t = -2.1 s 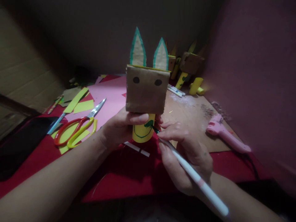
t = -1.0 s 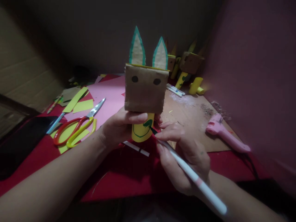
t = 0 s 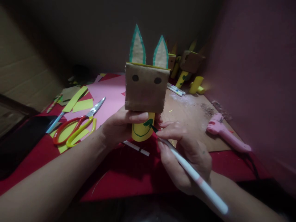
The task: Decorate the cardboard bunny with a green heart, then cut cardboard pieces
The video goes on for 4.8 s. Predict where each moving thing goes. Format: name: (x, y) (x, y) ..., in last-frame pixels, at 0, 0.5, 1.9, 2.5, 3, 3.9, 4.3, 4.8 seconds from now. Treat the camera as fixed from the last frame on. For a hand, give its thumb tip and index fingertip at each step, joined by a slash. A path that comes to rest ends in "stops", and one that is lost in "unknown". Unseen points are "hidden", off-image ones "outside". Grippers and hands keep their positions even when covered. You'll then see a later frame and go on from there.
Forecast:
right hand: (162, 146)/(157, 139) (161, 148)/(155, 142) (160, 149)/(153, 143) (161, 148)/(155, 142) (159, 151)/(153, 147) (163, 148)/(158, 141) (161, 150)/(154, 143) (161, 149)/(156, 143)

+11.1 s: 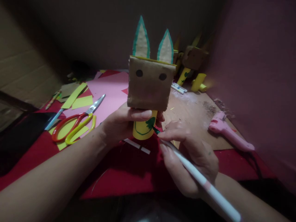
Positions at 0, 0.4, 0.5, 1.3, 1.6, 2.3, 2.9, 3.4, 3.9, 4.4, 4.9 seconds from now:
cardboard bunny with green-edged ears and yellow body: (149, 87) (149, 86) (150, 87) (149, 87) (149, 87) (150, 87) (149, 86) (149, 86) (150, 89) (148, 84) (133, 65)
white marker with green tip: (197, 173) (195, 175) (196, 173) (191, 175) (195, 173) (193, 175) (193, 174) (192, 177) (205, 175) (222, 140) (183, 103)
left hand: (154, 112)/(159, 114) (153, 111)/(159, 113) (152, 111)/(158, 113) (154, 112)/(159, 113) (155, 113)/(159, 114) (153, 112)/(159, 113) (154, 111)/(160, 112) (153, 112)/(160, 113) (156, 111)/(161, 108) (157, 103)/(159, 100) (136, 81)/(145, 81)
right hand: (165, 148)/(157, 140) (165, 149)/(157, 142) (165, 148)/(157, 140) (162, 150)/(153, 144) (164, 148)/(157, 141) (162, 150)/(156, 143) (163, 148)/(156, 141) (162, 151)/(155, 146) (173, 152)/(170, 146) (185, 117)/(185, 108) (161, 93)/(168, 77)

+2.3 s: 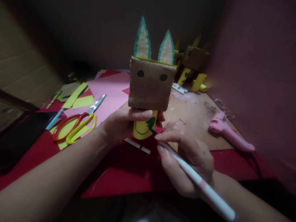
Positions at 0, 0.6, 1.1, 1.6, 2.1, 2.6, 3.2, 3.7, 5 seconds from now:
cardboard bunny with green-edged ears and yellow body: (150, 88) (150, 86) (150, 86) (151, 89) (149, 85) (133, 66) (145, 72) (152, 80) (155, 83)
white marker with green tip: (193, 175) (193, 173) (192, 176) (205, 174) (221, 139) (183, 103) (177, 106) (179, 102) (184, 101)
left hand: (154, 112)/(159, 113) (155, 111)/(161, 112) (154, 112)/(160, 113) (157, 111)/(162, 108) (157, 103)/(160, 100) (137, 81)/(146, 81) (147, 89)/(159, 82) (158, 96)/(166, 88) (153, 93)/(166, 89)
right hand: (162, 150)/(156, 142) (163, 148)/(156, 141) (162, 150)/(155, 145) (173, 151)/(170, 145) (185, 117)/(185, 108) (161, 94)/(168, 78) (155, 106)/(170, 82) (158, 97)/(168, 84) (163, 97)/(167, 86)

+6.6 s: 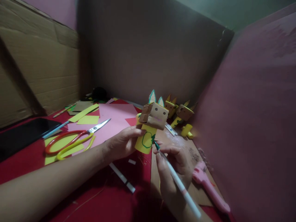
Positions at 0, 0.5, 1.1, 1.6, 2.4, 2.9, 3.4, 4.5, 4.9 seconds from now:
cardboard bunny with green-edged ears and yellow body: (153, 121) (153, 122) (154, 122) (154, 123) (154, 124) (154, 124) (154, 125) stops
white marker with green tip: (176, 178) (176, 180) (176, 179) (173, 177) (173, 176) (173, 175) (172, 175) (170, 174) (169, 174)
left hand: (146, 132)/(156, 134) (147, 134)/(157, 134) (146, 135)/(156, 136) (147, 137)/(157, 134) (147, 138)/(157, 134) (148, 137)/(157, 132) (149, 138)/(157, 133) stops
right hand: (159, 156)/(160, 153) (158, 156)/(158, 153) (158, 156)/(159, 153) (156, 155)/(157, 151) (156, 154)/(157, 151) (156, 153)/(158, 150) (157, 153)/(158, 149) (154, 154)/(155, 149) (154, 154)/(154, 149)

